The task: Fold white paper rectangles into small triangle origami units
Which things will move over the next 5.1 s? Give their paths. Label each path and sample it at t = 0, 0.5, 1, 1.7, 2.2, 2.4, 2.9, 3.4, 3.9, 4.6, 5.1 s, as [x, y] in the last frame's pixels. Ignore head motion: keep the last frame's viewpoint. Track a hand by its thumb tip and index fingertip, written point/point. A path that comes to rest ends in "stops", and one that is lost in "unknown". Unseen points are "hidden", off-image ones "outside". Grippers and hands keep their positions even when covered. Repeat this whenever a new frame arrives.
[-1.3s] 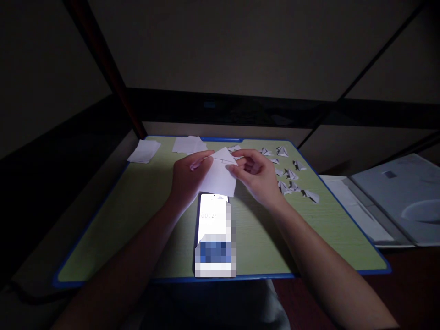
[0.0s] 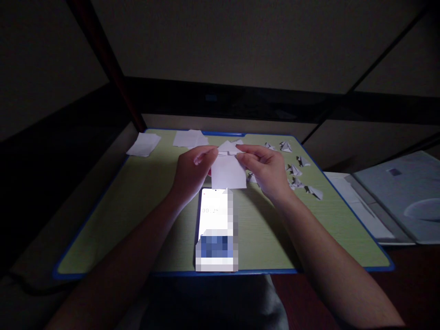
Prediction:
partly folded white paper sheet: [228, 168] [231, 171] [231, 174] [232, 178] [232, 177] [232, 179] [229, 181] [228, 182] [227, 178] [232, 178] [235, 181]
left hand: [217, 153]/[220, 154] [219, 160]/[222, 166] [221, 161]/[224, 166] [223, 164]/[224, 173] [224, 165]/[225, 172] [226, 165]/[224, 174] [224, 166]/[218, 176] [223, 165]/[220, 176] [223, 161]/[219, 173] [226, 164]/[226, 171] [228, 168]/[225, 171]
right hand: [236, 156]/[234, 150] [237, 157]/[235, 154] [235, 156]/[234, 159] [233, 157]/[237, 166] [229, 160]/[234, 166] [228, 161]/[233, 168] [226, 163]/[231, 169] [223, 169]/[229, 170] [224, 170]/[229, 171] [225, 172]/[231, 171] [227, 171]/[230, 172]

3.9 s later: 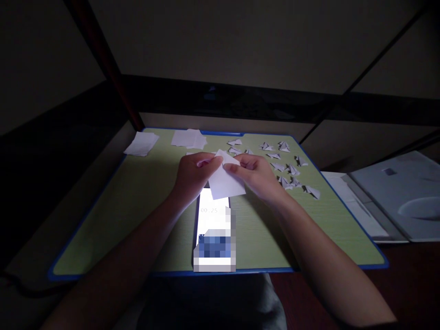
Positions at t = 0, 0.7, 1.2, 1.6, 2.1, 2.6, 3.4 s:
partly folded white paper sheet: [225, 177] [230, 177] [233, 179] stops
left hand: [221, 160]/[217, 171] [225, 163]/[224, 169] stops

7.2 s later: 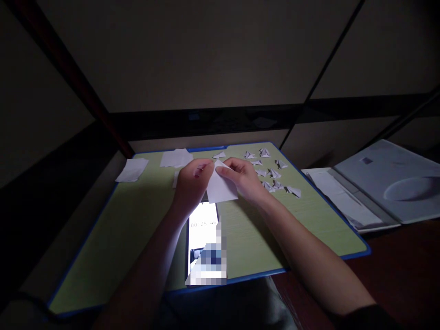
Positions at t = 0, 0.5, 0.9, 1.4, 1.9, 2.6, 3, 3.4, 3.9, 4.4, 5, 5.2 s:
partly folded white paper sheet: [221, 183] [216, 195] [213, 195] [213, 195] [213, 194] [211, 195] [211, 195] [208, 192] [209, 192] [210, 196] [213, 196] [213, 195]
left hand: [212, 164]/[213, 165] [208, 177]/[210, 179] [205, 178]/[207, 182] [205, 178]/[207, 181] [204, 176]/[205, 180] [203, 177]/[205, 180] [203, 176]/[204, 180] [200, 175]/[201, 180] [201, 175]/[202, 180] [205, 180]/[207, 184] [208, 180]/[207, 187] [209, 181]/[208, 188]
right hand: [215, 168]/[223, 175] [205, 180]/[215, 186] [204, 185]/[211, 188] [205, 181]/[214, 186] [206, 180]/[212, 186] [205, 180]/[214, 181] [205, 180]/[216, 183] [210, 180]/[214, 180] [211, 179]/[216, 181] [206, 185]/[213, 184] [210, 178]/[215, 179] [210, 178]/[216, 179]

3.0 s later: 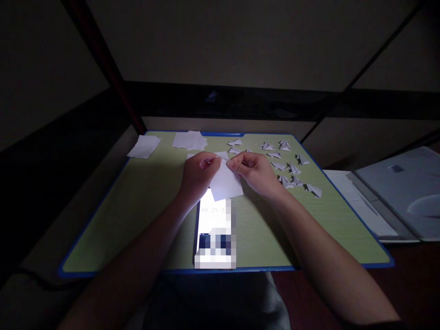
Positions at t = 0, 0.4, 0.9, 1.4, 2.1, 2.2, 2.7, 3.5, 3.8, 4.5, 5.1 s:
partly folded white paper sheet: [225, 182] [222, 178] [223, 178] [225, 182] [227, 182] [228, 182] [224, 180] [228, 183] [227, 180] [223, 173] [222, 169]
left hand: [219, 160]/[220, 164] [216, 159]/[216, 164] [217, 159]/[218, 164] [221, 165]/[223, 169] [224, 165]/[222, 172] [225, 166]/[223, 174] [225, 168]/[222, 177] [229, 169]/[226, 177] [226, 166]/[223, 176] [225, 163]/[223, 169] [220, 160]/[217, 169]
right hand: [223, 164]/[233, 169] [227, 165]/[231, 166] [228, 164]/[232, 167] [223, 169]/[229, 170] [228, 163]/[232, 165] [228, 162]/[233, 164] [227, 162]/[231, 164] [230, 161]/[234, 163] [230, 155]/[234, 162] stops

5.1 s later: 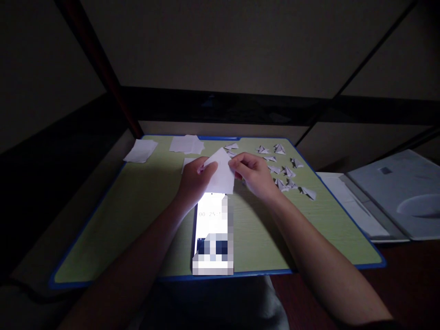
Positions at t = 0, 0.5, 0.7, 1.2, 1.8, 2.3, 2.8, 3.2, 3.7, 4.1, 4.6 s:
partly folded white paper sheet: [219, 172] [220, 173] [221, 174] [218, 174] [220, 173] [220, 176] [221, 179] [224, 184] [227, 184] [228, 185] [225, 183]
left hand: [217, 164]/[214, 172] [220, 166]/[217, 173] [221, 168]/[217, 174] [220, 167]/[214, 174] [221, 167]/[216, 174] [222, 168]/[218, 174] [223, 170]/[220, 175] [224, 169]/[223, 178] [223, 168]/[224, 176] [224, 169]/[226, 176] [222, 169]/[225, 173]
right hand: [229, 160]/[232, 168] [229, 161]/[231, 169] [226, 165]/[230, 169] [221, 171]/[228, 170] [222, 166]/[232, 172] [224, 165]/[233, 174] [223, 166]/[234, 174] [224, 164]/[229, 168] [230, 162]/[232, 167] [233, 161]/[235, 164] [228, 164]/[231, 164]

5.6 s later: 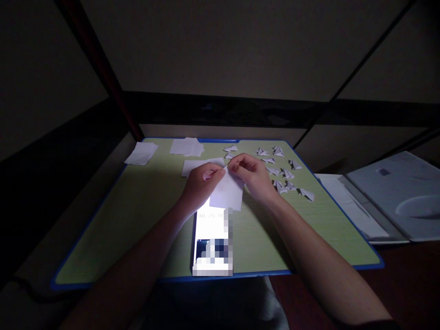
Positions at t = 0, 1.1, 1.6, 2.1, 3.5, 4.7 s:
partly folded white paper sheet: [227, 190] [230, 189] [227, 185] [222, 177] [225, 184] [225, 170]
left hand: [224, 172]/[224, 177] [225, 174]/[225, 180] [220, 169]/[220, 175] [211, 163]/[212, 168] [215, 165]/[213, 173] [218, 167]/[216, 172]
right hand: [229, 169]/[231, 168] [228, 166]/[231, 166] [229, 161]/[233, 164] [231, 164]/[233, 169] [223, 175]/[229, 178] [228, 162]/[231, 166]

